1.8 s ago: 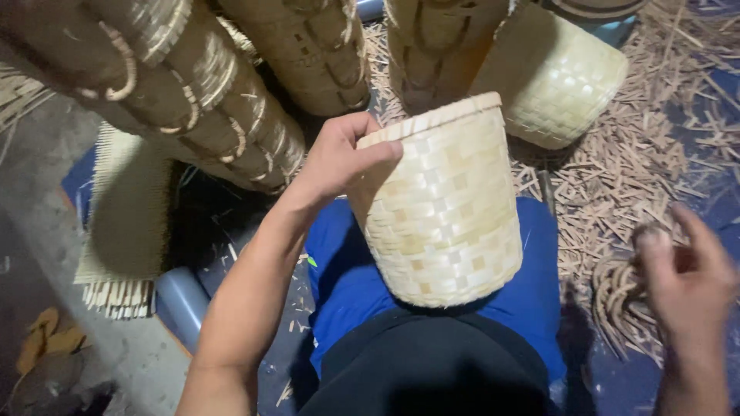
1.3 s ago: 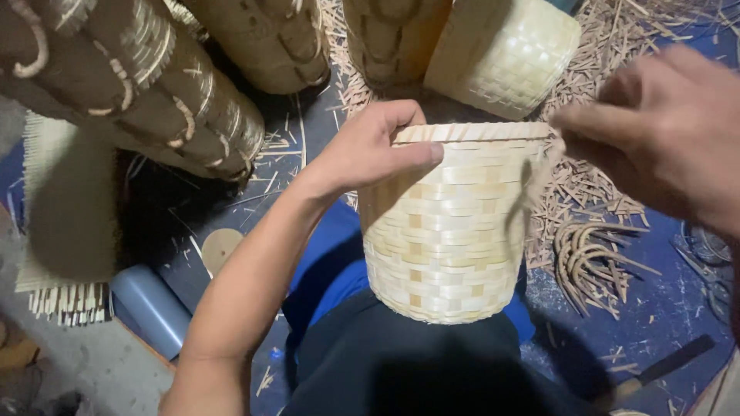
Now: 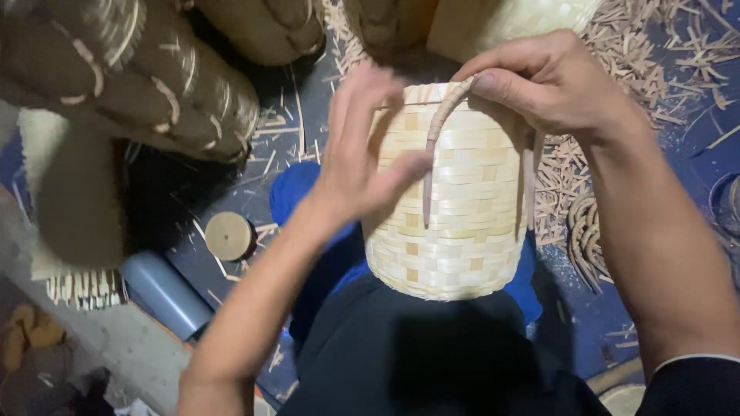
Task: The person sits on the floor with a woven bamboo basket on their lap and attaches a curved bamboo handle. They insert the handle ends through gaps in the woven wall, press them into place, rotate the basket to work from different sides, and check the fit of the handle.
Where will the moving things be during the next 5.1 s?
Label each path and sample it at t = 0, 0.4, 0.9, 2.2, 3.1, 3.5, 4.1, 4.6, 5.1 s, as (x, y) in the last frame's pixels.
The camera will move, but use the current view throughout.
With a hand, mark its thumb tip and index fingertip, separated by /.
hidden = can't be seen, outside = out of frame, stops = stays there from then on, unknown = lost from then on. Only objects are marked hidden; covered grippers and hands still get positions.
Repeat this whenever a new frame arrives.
woven bamboo basket: (449, 194) (447, 188) (444, 189) (452, 189) (456, 191) (454, 188) (460, 183) (455, 189) (466, 201)
curved bamboo handle: (472, 83) (500, 29) (514, 32) (491, 58) (460, 87) (471, 118) (472, 106) (467, 130) (454, 168)
left hand: (435, 174)/(405, 109) (444, 218)/(419, 180) (444, 206)/(411, 182) (452, 216)/(421, 185) (461, 224)/(431, 191) (465, 221)/(436, 191) (453, 247)/(428, 217) (463, 239)/(430, 215) (465, 231)/(421, 199)
right hand: (479, 84)/(465, 82) (518, 21)/(494, 36) (532, 28)/(521, 40) (515, 53)/(502, 60) (477, 97)/(471, 87) (497, 117)/(481, 100) (497, 114)/(484, 102) (484, 139)/(481, 122) (476, 171)/(464, 153)

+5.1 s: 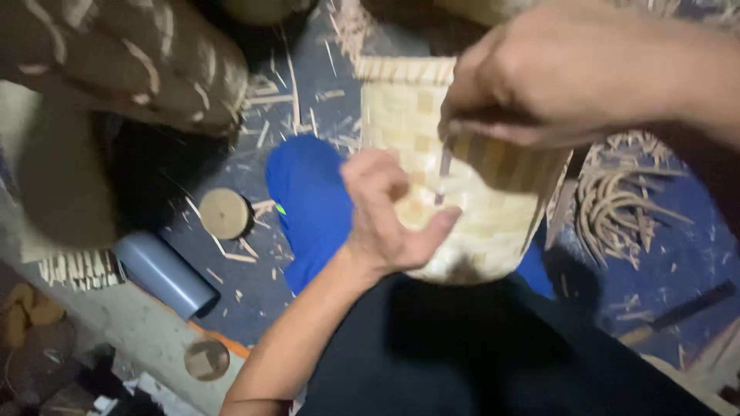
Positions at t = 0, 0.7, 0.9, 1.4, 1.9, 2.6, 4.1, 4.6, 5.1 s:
woven bamboo basket: (462, 171) (439, 139) (431, 139) (428, 138) (428, 124) (430, 126) (453, 132) (451, 133) (442, 119)
curved bamboo handle: (449, 133) (430, 9) (411, 12) (402, 14) (400, 20) (401, 20) (401, 50) (411, 37) outside
left hand: (462, 204)/(412, 171) (385, 34)/(388, 9) (369, 29)/(382, 15) (374, 10)/(385, 6) (375, 18)/(384, 13) (375, 19)/(383, 10) (357, 36)/(402, 34) (362, 13)/(398, 23) (367, 30)/outside
right hand: (473, 136)/(460, 114) (463, 70)/(446, 2) (457, 95)/(436, 13) (439, 107)/(420, 6) (488, 135)/(481, 118) (455, 143)/(473, 123) (411, 63)/(424, 44) (413, 64)/(457, 58) (405, 22)/(428, 21)

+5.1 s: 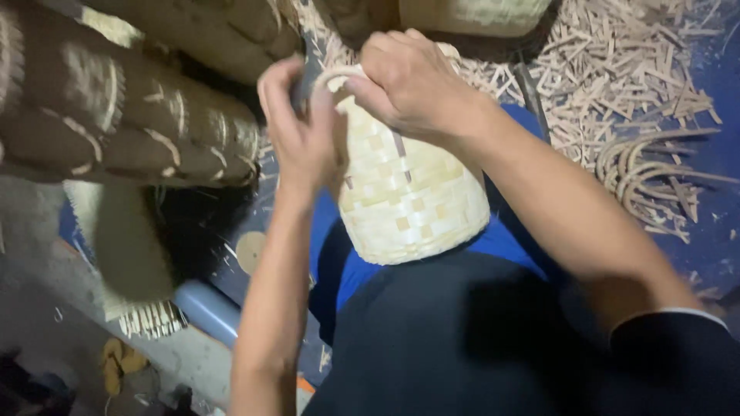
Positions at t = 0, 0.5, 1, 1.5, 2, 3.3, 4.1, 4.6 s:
woven bamboo basket: (407, 162) (403, 156) (404, 156) (402, 157) (394, 157) (464, 163) (458, 155) (481, 150)
curved bamboo handle: (345, 72) (347, 68) (341, 75) (335, 84) (338, 99) (378, 214) (355, 209) (370, 178)
left hand: (327, 105)/(314, 77) (421, 215)/(397, 184) (414, 219)/(388, 187) (422, 220)/(393, 197) (432, 210)/(392, 194) (408, 208)/(393, 190) (398, 237)/(376, 171) (417, 232)/(384, 205)
right hand: (354, 92)/(375, 86) (352, 82)/(383, 80) (344, 85)/(377, 83) (346, 101)/(371, 93) (361, 116)/(369, 105) (505, 155)/(493, 84) (515, 62)/(486, 63) (533, 33)/(513, 53)

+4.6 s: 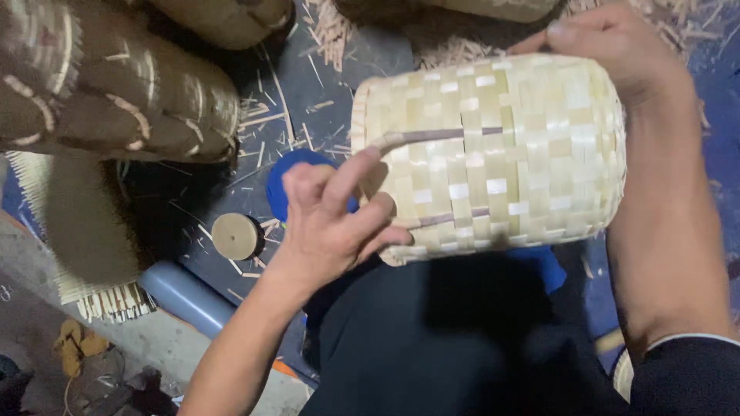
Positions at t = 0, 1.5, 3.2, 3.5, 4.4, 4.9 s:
woven bamboo basket: (486, 156) (491, 179) hidden hidden hidden hidden
curved bamboo handle: (364, 179) (374, 225) hidden hidden hidden hidden
woven bamboo basket: (491, 9) (491, 9) (491, 9) (491, 9) outside outside
left hand: (413, 243)/(378, 210) (389, 245)/(374, 182) unknown
right hand: (550, 31)/(523, 50) (590, 114)/(563, 102) unknown

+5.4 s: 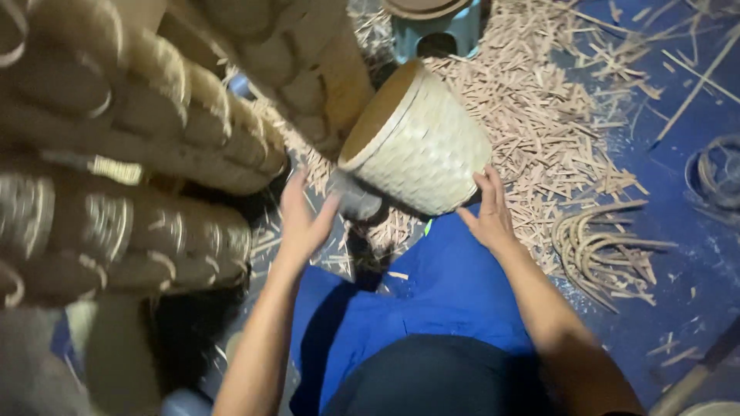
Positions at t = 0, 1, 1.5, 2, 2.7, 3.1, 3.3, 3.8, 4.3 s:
woven bamboo basket: (419, 141) (432, 249) (428, 245) (440, 263) (352, 271) (352, 263) (352, 271) (364, 258) (376, 252)
curved bamboo handle: hidden hidden hidden hidden hidden hidden hidden (638, 248) (575, 272)
left hand: (339, 200)/(308, 172) (364, 321)/(367, 292) (377, 323)/(379, 294) (366, 341)/(376, 298) (297, 291)/(296, 272) (293, 273)/(301, 256) (292, 287)/(298, 266) (279, 278)/(290, 261) (279, 276)/(300, 260)
right hand: (457, 212)/(477, 173) (541, 184)/(501, 179) (488, 184)/(454, 191) (556, 190)/(497, 186) (628, 229)/(630, 217) (628, 281)/(634, 279) (584, 253)/(610, 254) (625, 265)/(642, 263) (569, 294)/(581, 299)

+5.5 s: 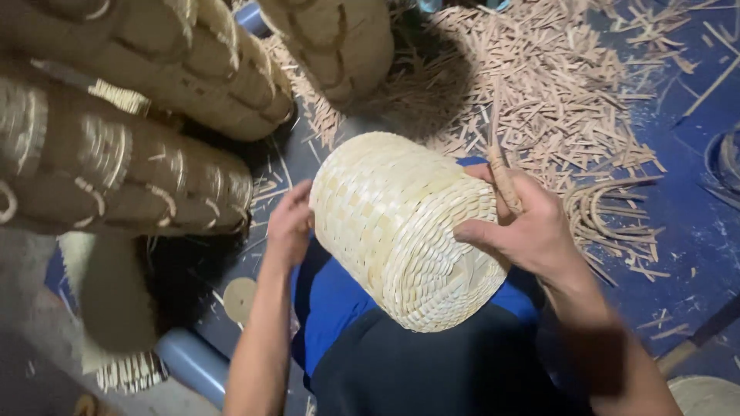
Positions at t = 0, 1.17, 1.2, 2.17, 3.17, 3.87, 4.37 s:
woven bamboo basket: (405, 229) (373, 214) (373, 214) (404, 253) (400, 249) (396, 230) (393, 238)
curved bamboo handle: (506, 185) (664, 170) (663, 169) hidden (389, 155) (399, 126) (401, 103)
left hand: (311, 205)/(317, 179) (297, 173)/(310, 178) (295, 175)/(308, 179) (369, 187)/(352, 192) (362, 184)/(350, 184) (398, 279)/(373, 242) (412, 270)/(373, 244)
right hand: (457, 231)/(473, 175) (675, 192)/(671, 173) (681, 192)/(672, 176) unknown

